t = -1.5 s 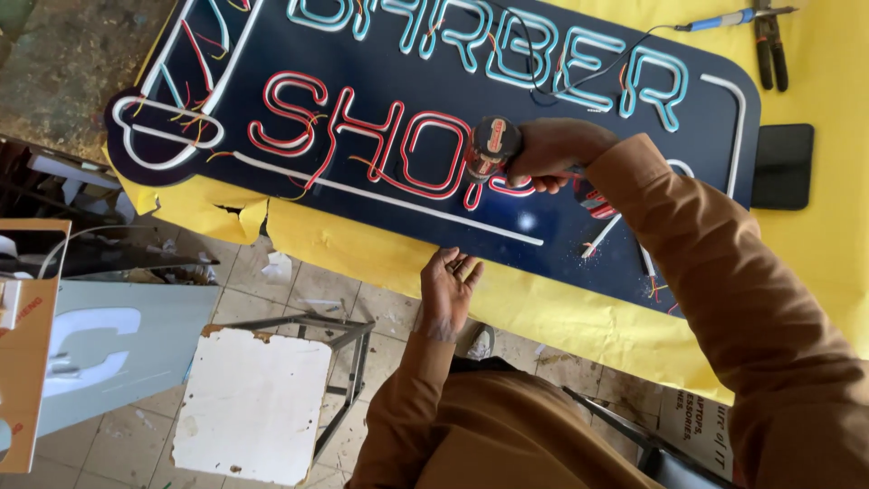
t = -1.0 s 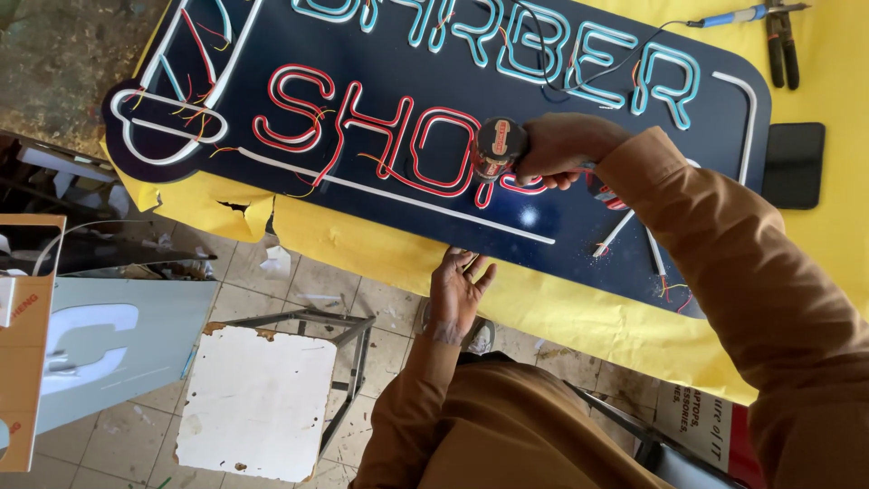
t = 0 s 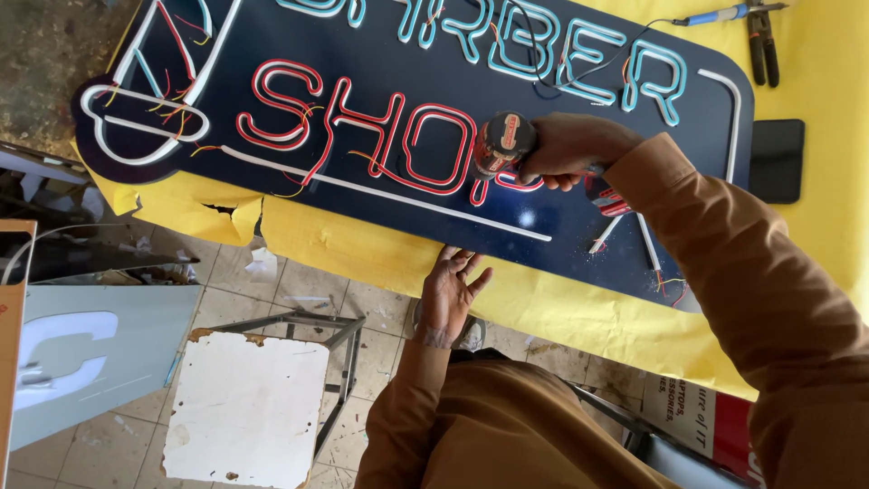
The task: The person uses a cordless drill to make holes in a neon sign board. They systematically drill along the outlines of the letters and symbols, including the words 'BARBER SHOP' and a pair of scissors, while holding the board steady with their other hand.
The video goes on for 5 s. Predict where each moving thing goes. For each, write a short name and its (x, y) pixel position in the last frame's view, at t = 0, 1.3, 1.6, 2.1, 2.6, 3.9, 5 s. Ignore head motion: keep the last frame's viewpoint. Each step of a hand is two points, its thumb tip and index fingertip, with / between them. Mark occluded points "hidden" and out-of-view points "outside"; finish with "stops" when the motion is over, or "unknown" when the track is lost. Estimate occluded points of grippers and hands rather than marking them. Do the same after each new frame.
red cordless drill: (532, 153) (531, 159) (530, 158) (532, 161) (534, 154) (581, 204) (527, 194)
left hand: (463, 262)/(463, 238) (464, 267)/(465, 238) (464, 267)/(466, 238) (465, 268)/(467, 236) (464, 268)/(465, 233) (440, 250)/(435, 278) (349, 206)/(310, 213)
right hand: (525, 182)/(541, 185) (518, 187)/(535, 185) (517, 185)/(535, 184) (518, 187)/(534, 188) (519, 180)/(535, 179) (574, 230)/(562, 193) (502, 211)/(497, 198)

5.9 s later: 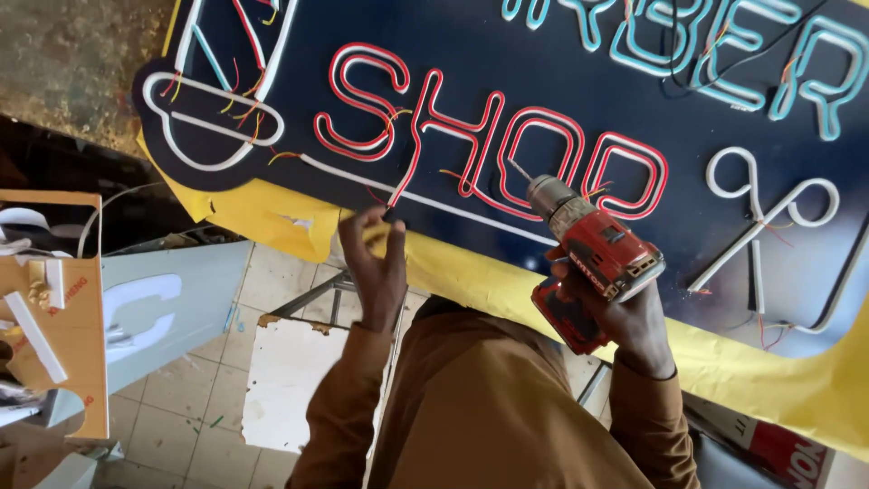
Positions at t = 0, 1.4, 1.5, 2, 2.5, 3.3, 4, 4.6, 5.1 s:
red cordless drill: (597, 265) (598, 245) (587, 247) (527, 232) (485, 225) (397, 190) (493, 216) (477, 254) (477, 261)
left hand: (400, 223)/(383, 211) (362, 227)/(334, 209) (358, 222)/(328, 208) (322, 212)/(304, 201) (312, 216)/(282, 202) (174, 205)/(211, 193) (202, 196)/(216, 177) (222, 190)/(235, 165) (323, 214)/(342, 207)
right hand: (548, 271)/(553, 259) (550, 258)/(556, 231) (544, 248)/(540, 241) (483, 243)/(482, 236) (442, 242)/(441, 215) (359, 217)/(356, 185) (466, 232)/(461, 208) (457, 262)/(457, 237) (457, 273)/(445, 252)

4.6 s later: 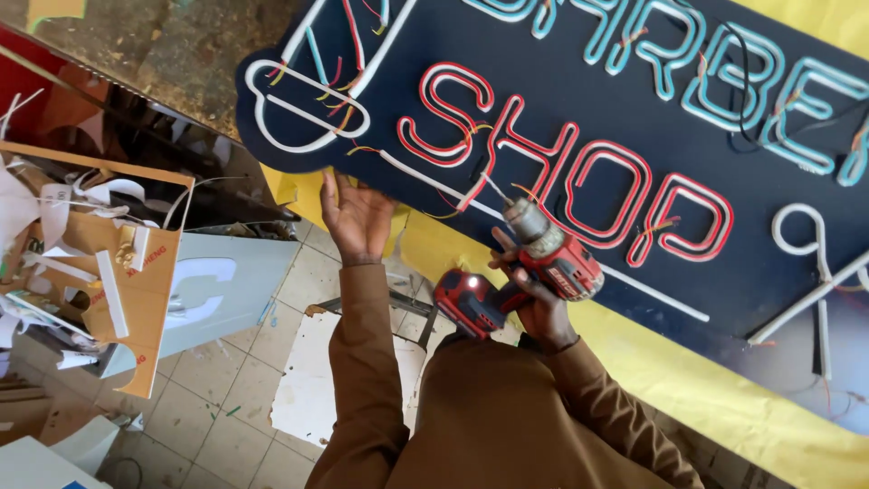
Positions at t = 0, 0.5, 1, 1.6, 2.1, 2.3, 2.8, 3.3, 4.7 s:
red cordless drill: (532, 268) (534, 272) (561, 284) (740, 283) (662, 220) (653, 215) (642, 216) (626, 194) (618, 189)
left hand: (324, 174)/(339, 155) (396, 211)/(415, 207) (445, 222)/(464, 206) (477, 243)/(471, 251) (480, 246)/(473, 219) (480, 247)/(475, 222) (472, 251)/(471, 224) (472, 250)/(475, 224) (466, 240)/(469, 242)
right hand: (512, 272)/(514, 250) (514, 279)/(503, 259) (539, 289)/(533, 262) (709, 269)/(681, 255) (624, 240)/(632, 229) (612, 232)/(625, 226) (615, 235)/(633, 229) (607, 225)/(632, 221) (608, 215)/(618, 208)

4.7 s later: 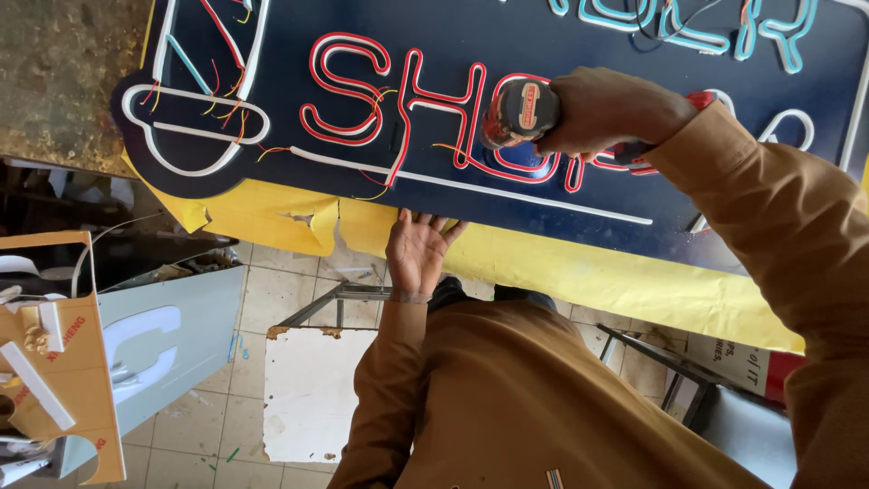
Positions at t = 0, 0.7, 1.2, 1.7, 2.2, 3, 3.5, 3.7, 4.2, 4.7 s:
red cordless drill: (540, 118) (542, 116) (545, 117) (546, 115) (538, 124) (554, 120) (603, 140) (597, 159) (551, 184) (482, 109)
left hand: (405, 215)/(409, 216) (402, 214)/(413, 218) (401, 215)/(413, 206) (401, 216)/(416, 199) (408, 221)/(419, 208) (404, 215)/(422, 196) (374, 212)/(417, 207) (377, 204)/(419, 195) (379, 193)/(421, 185) (416, 199)/(431, 193)
right hand: (538, 148)/(545, 139) (538, 148)/(551, 145) (540, 148)/(547, 135) (540, 148)/(553, 142) (542, 152)/(554, 152) (552, 154)/(568, 147) (572, 168)/(565, 157) (589, 191)/(558, 145) (552, 216)/(526, 156) (466, 146)/(479, 134)

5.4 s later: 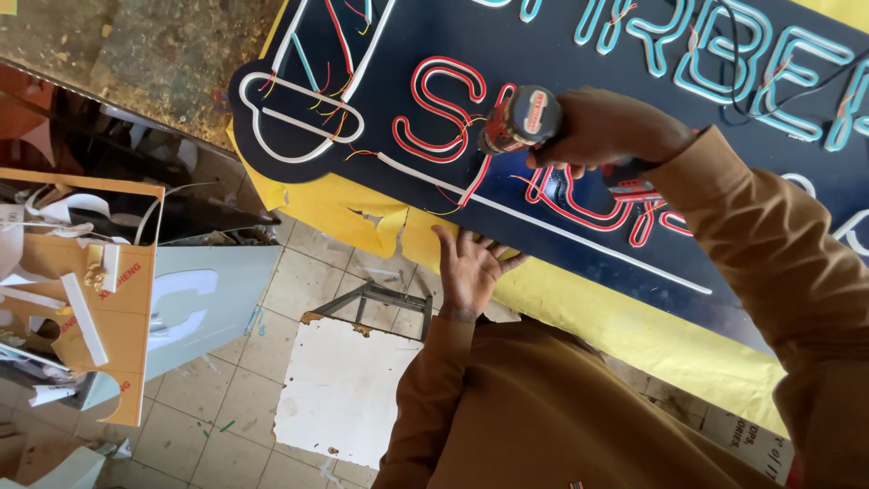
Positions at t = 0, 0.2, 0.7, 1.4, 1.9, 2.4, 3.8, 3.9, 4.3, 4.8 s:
red cordless drill: (543, 133) (541, 129) (531, 123) (522, 126) (531, 122) (532, 126) (528, 131) (529, 132) (531, 132) (520, 133)
left hand: (435, 230)/(480, 210) (430, 241)/(464, 215) (420, 237)/(461, 211) (420, 235)/(454, 214) (421, 234)/(453, 212) (421, 236)/(456, 208) (432, 235)/(457, 201) (431, 235)/(457, 203) (426, 239)/(461, 201) (427, 239)/(466, 197)

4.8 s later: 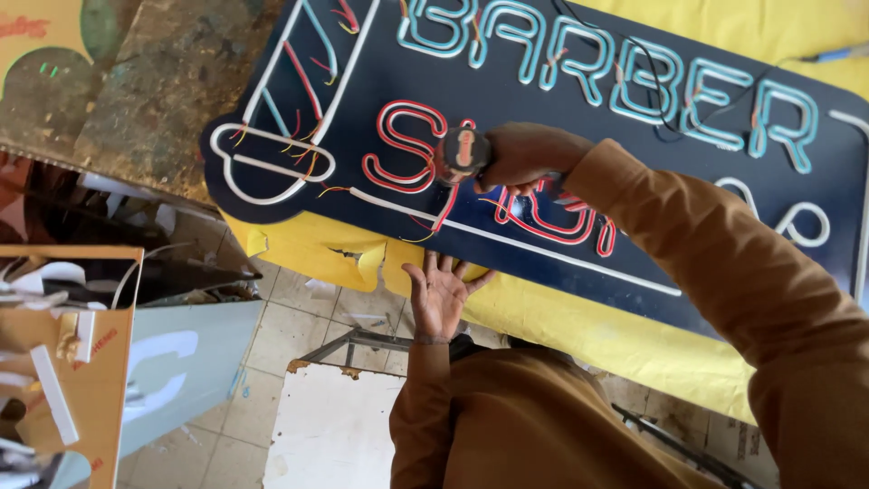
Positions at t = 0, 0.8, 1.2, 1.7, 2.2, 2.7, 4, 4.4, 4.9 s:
red cordless drill: (478, 160) (537, 143) (581, 168) (581, 179) (568, 156) (481, 158) (484, 159) (481, 159) (457, 147)
left hand: (404, 265)/(437, 224) (404, 265)/(421, 240) (387, 247)/(402, 249) (399, 225)/(394, 219) (402, 223)/(394, 219) (396, 239)/(402, 228) (389, 228)/(398, 215) (381, 233)/(390, 220) (347, 238)/(372, 218)
right hand: (479, 192)/(509, 195) (520, 175)/(546, 175) (564, 201)/(572, 191) (567, 203)/(544, 179) (538, 176)/(532, 179) (458, 184)/(466, 187) (466, 183)/(465, 181) (464, 183)/(476, 175) (459, 166)/(484, 153)

